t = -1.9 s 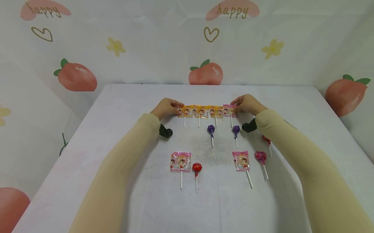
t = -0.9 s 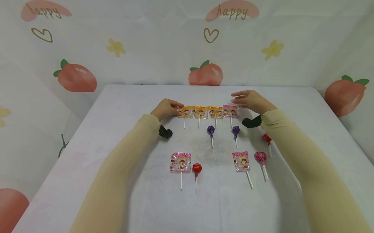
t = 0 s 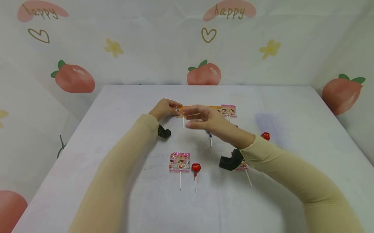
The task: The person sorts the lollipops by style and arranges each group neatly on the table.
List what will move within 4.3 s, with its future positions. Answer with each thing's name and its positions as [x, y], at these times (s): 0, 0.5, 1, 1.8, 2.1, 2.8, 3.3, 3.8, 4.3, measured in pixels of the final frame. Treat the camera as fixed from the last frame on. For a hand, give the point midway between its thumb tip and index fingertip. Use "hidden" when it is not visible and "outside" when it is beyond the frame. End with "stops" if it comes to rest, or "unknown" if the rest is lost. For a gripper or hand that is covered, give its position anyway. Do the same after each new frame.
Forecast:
flat lollipop in pink wrapper: [180, 162] [180, 162] [180, 163] [180, 161] [181, 159] [182, 147] [192, 125] [220, 95] [247, 87]
right hand: [183, 118] [176, 155] [175, 161] [177, 160] [178, 157] [180, 144] [191, 119] [223, 89] [251, 80]

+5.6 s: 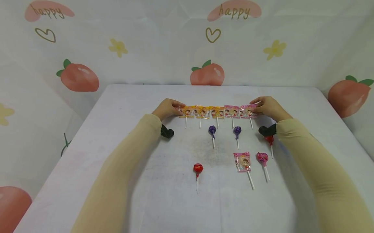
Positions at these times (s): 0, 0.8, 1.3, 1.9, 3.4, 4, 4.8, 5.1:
right hand: [250, 107] [251, 108] [251, 108] [254, 93] [241, 158] [240, 163] [243, 158] [241, 157]

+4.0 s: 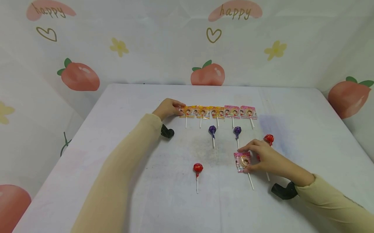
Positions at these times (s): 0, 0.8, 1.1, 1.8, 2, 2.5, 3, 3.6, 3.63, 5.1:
flat lollipop in pink wrapper: [243, 162] [245, 160] [244, 160] [248, 146] [256, 134] [275, 101] [271, 103] [264, 113] stops
right hand: [240, 163] [243, 158] [241, 157] [244, 142] [253, 129] [276, 95] [271, 97] [263, 109] stops

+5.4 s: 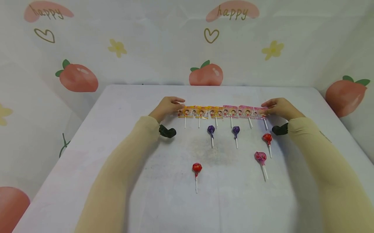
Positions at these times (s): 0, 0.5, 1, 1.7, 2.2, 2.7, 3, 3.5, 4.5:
purple round lollipop: [212, 133] [212, 133] [212, 133] [212, 133] [212, 133] [204, 133] [196, 138] [194, 142] [193, 142]
left hand: [183, 103] [202, 103] [211, 125] [212, 130] [211, 131] [203, 130] [196, 136] [194, 141] [193, 141]

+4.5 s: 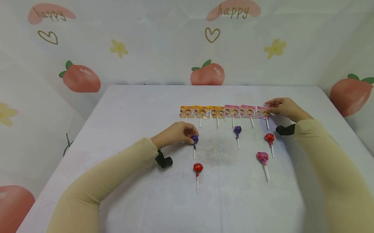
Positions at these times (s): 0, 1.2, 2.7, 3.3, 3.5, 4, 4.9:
purple round lollipop: [238, 133] [237, 133] [214, 125] [202, 142] stops
right hand: [265, 107] [235, 127] [212, 123] [200, 139] stops

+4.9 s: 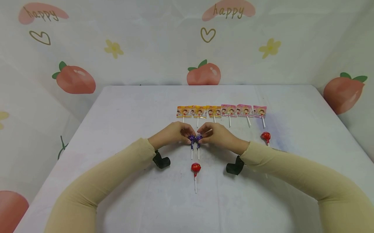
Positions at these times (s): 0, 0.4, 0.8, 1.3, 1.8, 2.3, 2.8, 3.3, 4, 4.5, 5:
red round lollipop: [196, 171] [196, 171] [196, 171] [196, 171] [196, 171] [200, 149] [208, 135] [207, 140] stops
right hand: [197, 138] [199, 129] [192, 153] [192, 169] [192, 170] [197, 146] [206, 132] [204, 138] stops

